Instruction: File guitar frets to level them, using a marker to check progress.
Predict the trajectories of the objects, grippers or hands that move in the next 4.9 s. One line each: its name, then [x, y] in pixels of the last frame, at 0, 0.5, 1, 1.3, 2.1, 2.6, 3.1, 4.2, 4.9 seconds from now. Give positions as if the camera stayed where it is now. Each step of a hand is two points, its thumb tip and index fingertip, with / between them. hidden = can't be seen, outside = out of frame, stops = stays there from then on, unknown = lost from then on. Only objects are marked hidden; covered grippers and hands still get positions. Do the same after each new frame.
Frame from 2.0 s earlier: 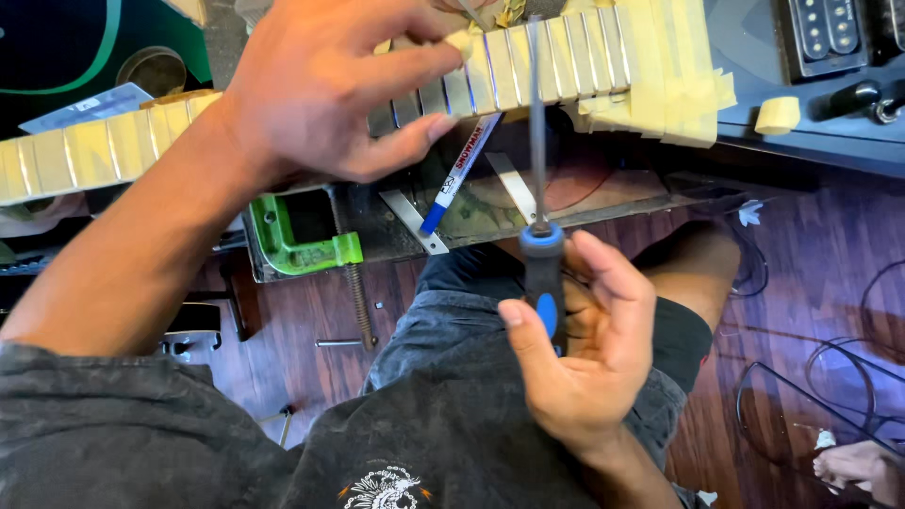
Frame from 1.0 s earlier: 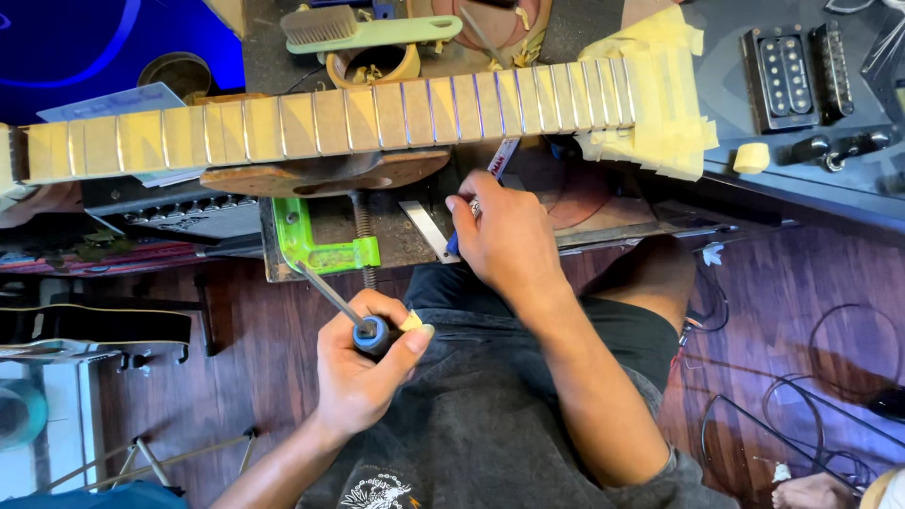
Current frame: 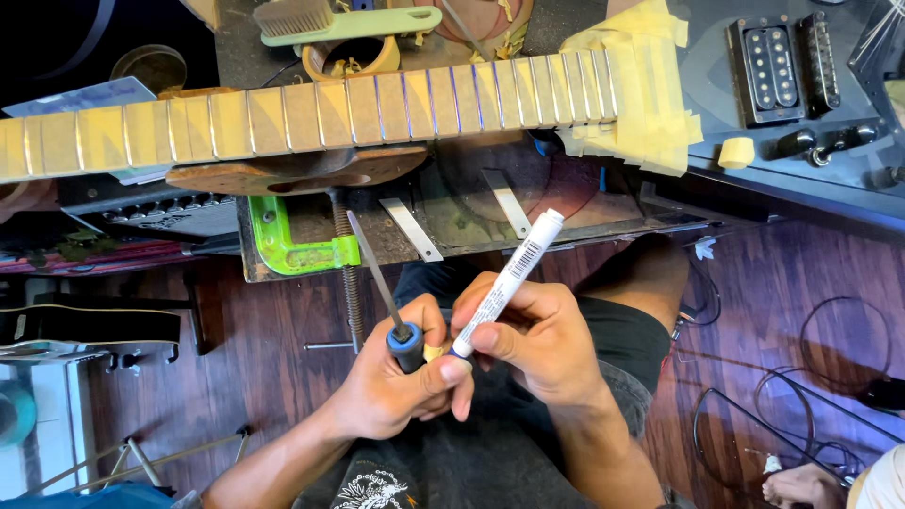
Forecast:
fret file with black and blue handle: [400, 329] [390, 383] [419, 368] [352, 322] [362, 304] [366, 306] [372, 309] stops
white marker with blue tip: [506, 286] [551, 313] [777, 189] [672, 19] [616, 40] [616, 43] [616, 46] [656, 39] [648, 37]
blue marker cap: [455, 359] [455, 370] [461, 349] [413, 303] [408, 282] [408, 279] [412, 281] stops
left hand: [458, 359]/[432, 351] [465, 385]/[427, 372] [476, 360]/[443, 365] [422, 313]/[394, 319] [418, 287]/[388, 300] [422, 284]/[389, 300] [426, 286]/[393, 302] [430, 289]/[399, 302] [432, 290]/[401, 304]
right hand: [483, 335]/[458, 321] [481, 360]/[480, 336] [688, 196]/[676, 198] [589, 40]/[585, 51] [566, 53]/[560, 64] [563, 51]/[564, 60] [564, 52]/[564, 60] [567, 52]/[573, 60] [560, 46]/[567, 54]

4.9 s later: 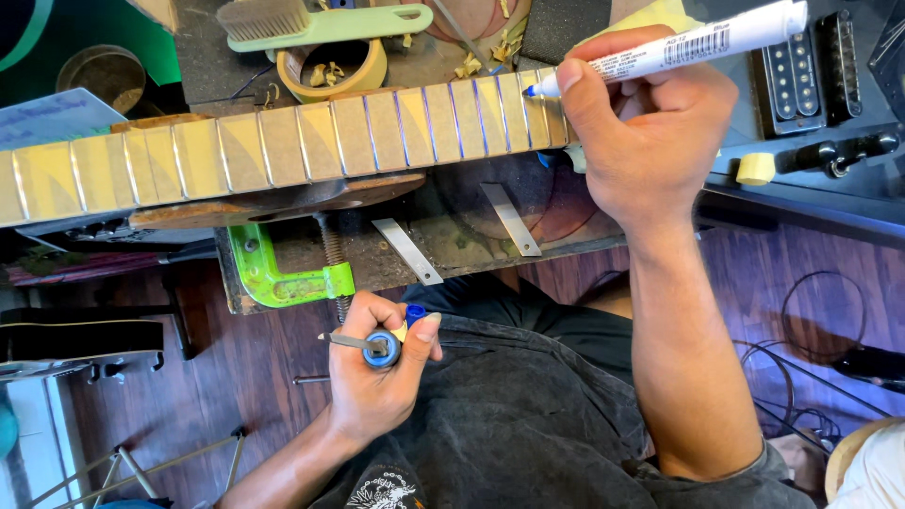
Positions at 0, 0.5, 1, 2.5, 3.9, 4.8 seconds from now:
fret file with black and blue handle: [375, 346] [370, 342] [383, 325] [383, 306] [607, 276] [564, 262]
white marker with blue tip: [669, 52] [671, 43] [691, 133] [578, 259] [463, 222] [463, 222]
blue marker cap: [416, 314] [412, 309] [429, 313] [470, 292] [460, 290] hidden
left hand: [432, 321]/[399, 337] [425, 323]/[392, 324] [444, 325]/[408, 310] [435, 319]/[397, 306] [473, 246]/[441, 240] [474, 176]/[540, 145]
right hand: [568, 58]/[575, 67] [573, 51]/[578, 63] [583, 148]/[586, 156] [508, 268]/[511, 265] [587, 345]/[626, 271] [552, 337]/[588, 265]

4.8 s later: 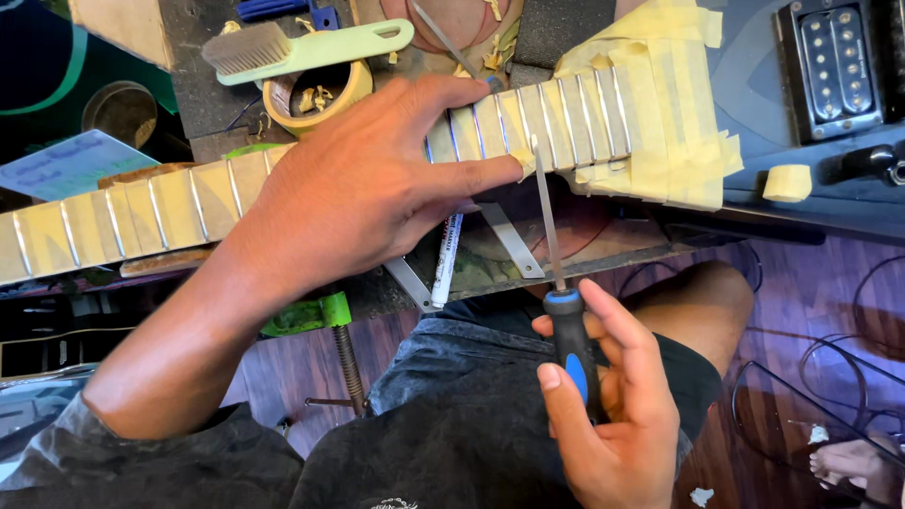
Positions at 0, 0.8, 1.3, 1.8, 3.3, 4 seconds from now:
fret file with black and blue handle: [560, 286] [547, 231] [557, 302] [562, 291] [559, 252] [546, 195]
left hand: [456, 198]/[521, 165] [462, 181]/[518, 159] [458, 184]/[522, 170] [454, 189]/[523, 157] [459, 187]/[511, 153] [473, 196]/[514, 163]
right hand: [546, 369]/[587, 288] [544, 297]/[566, 219] [554, 367]/[581, 296] [564, 358]/[574, 279] [565, 338]/[587, 239] [549, 271]/[568, 189]

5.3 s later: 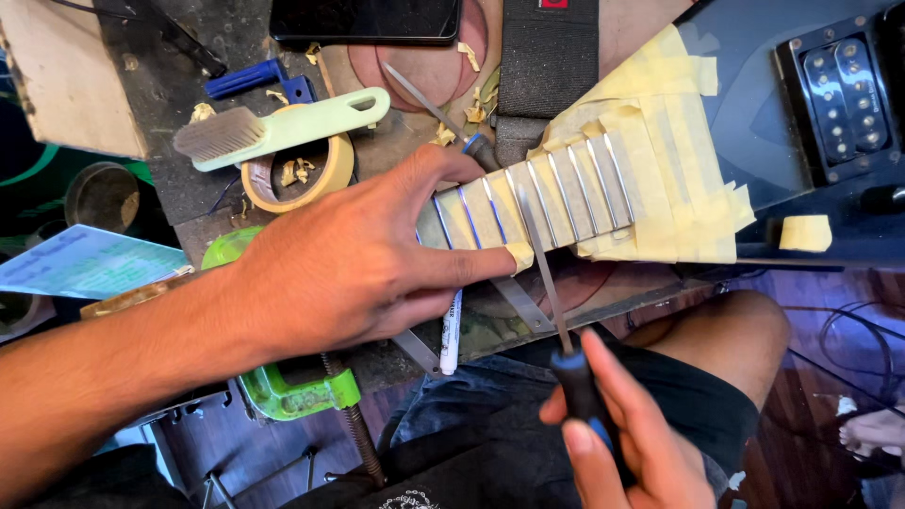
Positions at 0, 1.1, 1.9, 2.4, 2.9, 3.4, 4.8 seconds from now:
fret file with black and blue handle: [567, 349] [576, 382] [553, 308] [576, 378] [580, 333] [572, 373] [536, 260]
left hand: [448, 297]/[514, 258] [450, 300]/[513, 250] [446, 290]/[502, 231] [450, 293]/[510, 244] [459, 287]/[503, 242] [448, 295]/[516, 250] [450, 284]/[499, 226]
right hand: [575, 421]/[589, 334] [581, 462]/[601, 374] [566, 378]/[569, 300] [584, 447]/[595, 365] [596, 407]/[596, 343] [582, 436]/[584, 383] [541, 337]/[562, 254]

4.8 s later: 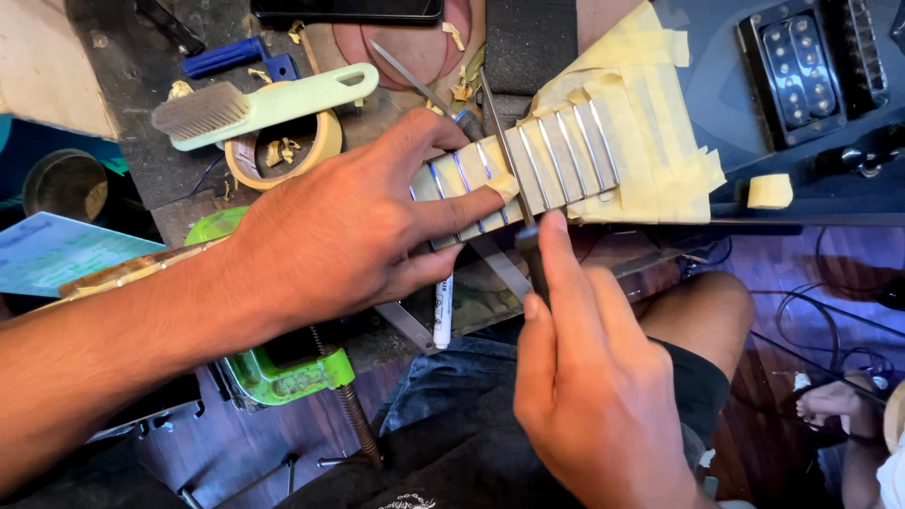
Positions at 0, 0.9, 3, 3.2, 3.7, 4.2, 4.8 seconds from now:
fret file with black and blue handle: [530, 226] [554, 317] hidden [702, 323] [569, 331] [570, 337] [540, 248]
left hand: [444, 256]/[491, 197] [440, 260]/[490, 196] [455, 258]/[510, 215] [462, 264]/[515, 220] [455, 265]/[510, 217] [454, 268]/[516, 224] [456, 261]/[511, 208]
right hand: [537, 301]/[555, 219] [569, 394]/[560, 326] unknown

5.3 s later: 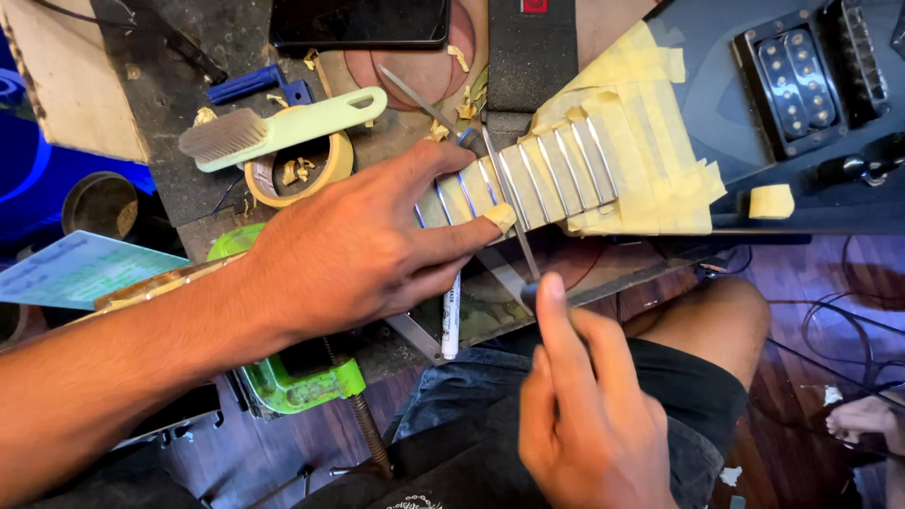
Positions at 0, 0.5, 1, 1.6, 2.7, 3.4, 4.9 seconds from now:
fret file with black and blue handle: [536, 279] [546, 291] [531, 247] [546, 314] [547, 299] [521, 227] [562, 352]
left hand: [455, 266]/[495, 217] [452, 268]/[503, 218] [456, 267]/[496, 217] [450, 268]/[489, 225] [448, 267]/[496, 215] [449, 267]/[489, 212] [437, 270]/[502, 222]
right hand: [549, 347]/[553, 282] [568, 375]/[557, 309] [543, 332]/[558, 263] [563, 385]/[566, 317] [557, 365]/[568, 293] [535, 315]/[550, 233] [576, 410]/[576, 360]

